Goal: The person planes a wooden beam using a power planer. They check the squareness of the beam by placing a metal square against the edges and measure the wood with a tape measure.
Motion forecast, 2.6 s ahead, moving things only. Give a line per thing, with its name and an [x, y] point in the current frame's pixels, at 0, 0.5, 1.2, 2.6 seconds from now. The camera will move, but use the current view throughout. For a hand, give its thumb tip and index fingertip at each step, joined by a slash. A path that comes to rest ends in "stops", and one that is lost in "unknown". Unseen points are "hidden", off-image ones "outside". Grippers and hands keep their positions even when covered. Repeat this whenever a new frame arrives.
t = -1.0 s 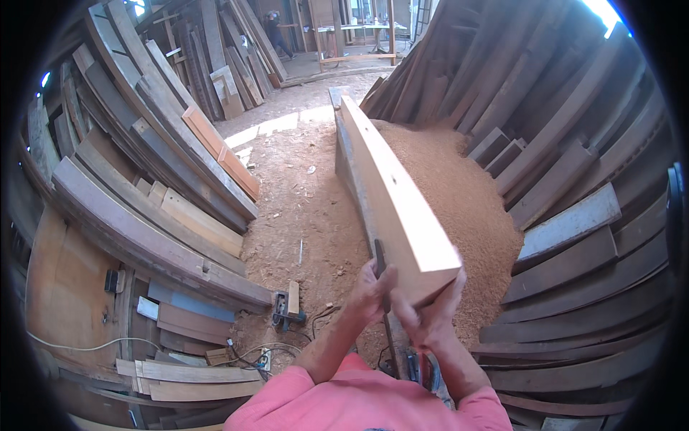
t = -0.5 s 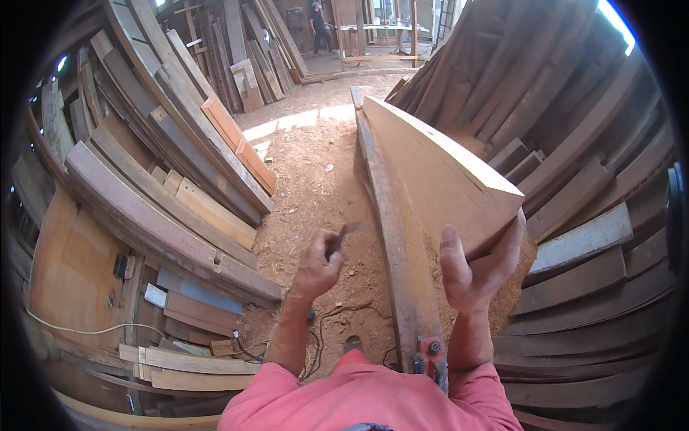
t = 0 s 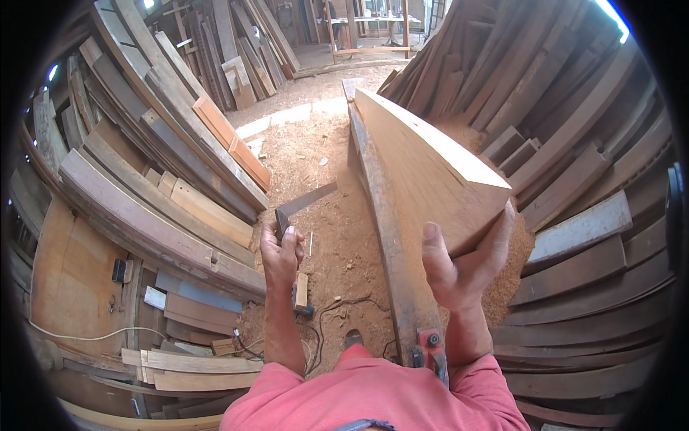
long pale wooden beam: [428, 170] [423, 173] [409, 171] [407, 183]
metal try square: [296, 205] [283, 200] [262, 193] [407, 147]
left hand: [291, 227]/[289, 225] [270, 226]/[280, 218] [244, 233]/[248, 217] [372, 166]/[372, 163]
right hand: [433, 231]/[487, 184] [414, 233]/[471, 180] [367, 242]/[451, 179] [381, 279]/[459, 225]

